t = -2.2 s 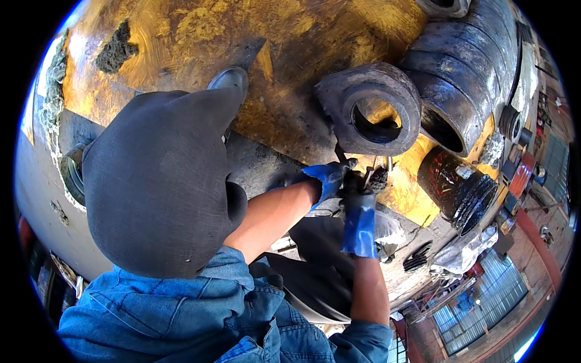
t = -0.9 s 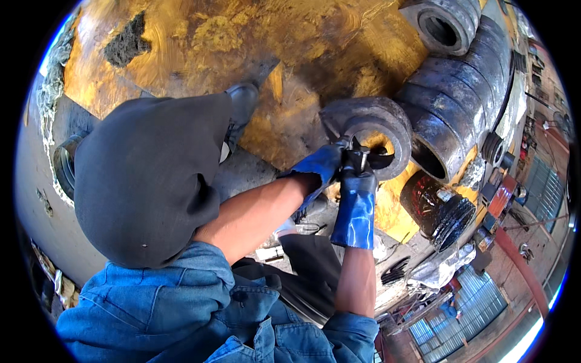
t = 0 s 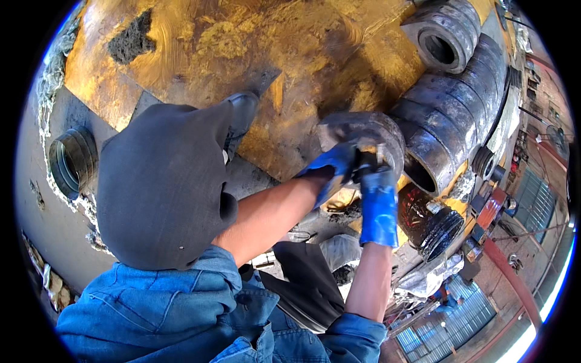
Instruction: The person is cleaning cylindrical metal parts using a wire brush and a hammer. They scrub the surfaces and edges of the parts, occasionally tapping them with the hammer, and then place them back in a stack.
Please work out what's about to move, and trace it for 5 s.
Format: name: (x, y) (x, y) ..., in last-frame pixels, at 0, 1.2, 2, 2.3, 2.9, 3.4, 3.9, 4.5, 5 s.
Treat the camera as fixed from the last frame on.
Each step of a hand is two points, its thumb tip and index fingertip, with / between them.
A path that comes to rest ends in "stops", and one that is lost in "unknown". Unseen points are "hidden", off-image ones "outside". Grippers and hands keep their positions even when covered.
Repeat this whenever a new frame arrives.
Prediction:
flat metal scraper with bolt-like cross handle: (360, 163) (415, 204) (416, 188) (415, 181) (414, 178) (417, 180) (390, 174) (393, 172) (386, 183)
left hand: (371, 148)/(383, 156) (417, 183)/(420, 193) (411, 168)/(417, 180) (407, 161)/(413, 173) (411, 161)/(417, 173) (405, 157)/(412, 169) (386, 152)/(395, 164) (385, 151)/(396, 159) (383, 164)/(390, 173)
right hand: (366, 163)/(368, 164) (406, 212)/(405, 208) (411, 195)/(410, 188) (410, 195)/(411, 188) (408, 199)/(409, 192) (408, 197)/(408, 191) (387, 181)/(385, 181) (399, 189)/(399, 191) (380, 196)/(377, 191)

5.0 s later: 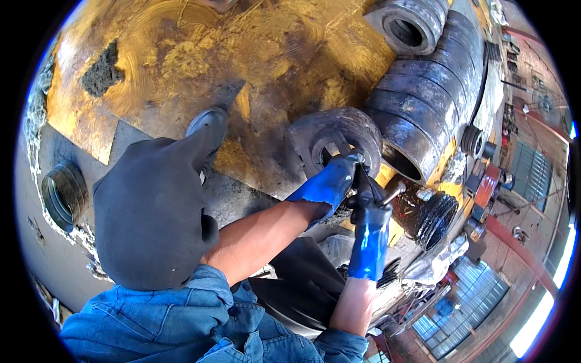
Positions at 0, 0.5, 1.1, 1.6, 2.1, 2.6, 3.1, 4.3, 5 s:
flat metal scraper with bolt-like cross handle: (365, 178) (332, 161) (334, 160) (332, 158) (357, 192) (360, 186) (365, 186) (371, 185) (343, 160)
left hand: (358, 159)/(367, 167) (340, 165)/(341, 172) (344, 164)/(342, 173) (342, 161)/(341, 171) (369, 167)/(375, 177) (370, 166)/(378, 176) (377, 161)/(388, 172) (379, 171)/(379, 176) (349, 183)/(349, 180)
right hand: (360, 192)/(357, 187) (308, 200)/(330, 183) (307, 199)/(329, 181) (304, 199)/(324, 181) (348, 217)/(354, 199) (350, 214)/(354, 197) (362, 212)/(364, 193) (365, 218)/(373, 199) (347, 210)/(342, 191)

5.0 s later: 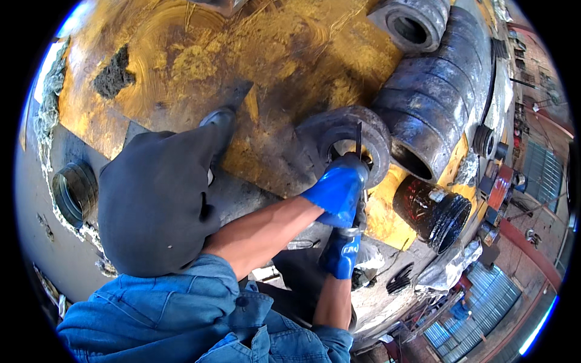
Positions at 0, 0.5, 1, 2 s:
flat metal scraper with bolt-like cross handle: (359, 163) (340, 187) (341, 193) (330, 230)
left hand: (363, 186)/(364, 184) (338, 190)/(338, 187) (340, 184)/(335, 184) (351, 220)/(345, 231)
right hand: (361, 214)/(357, 195) (337, 208)/(342, 194) (336, 215)/(338, 198) (319, 238)/(339, 223)

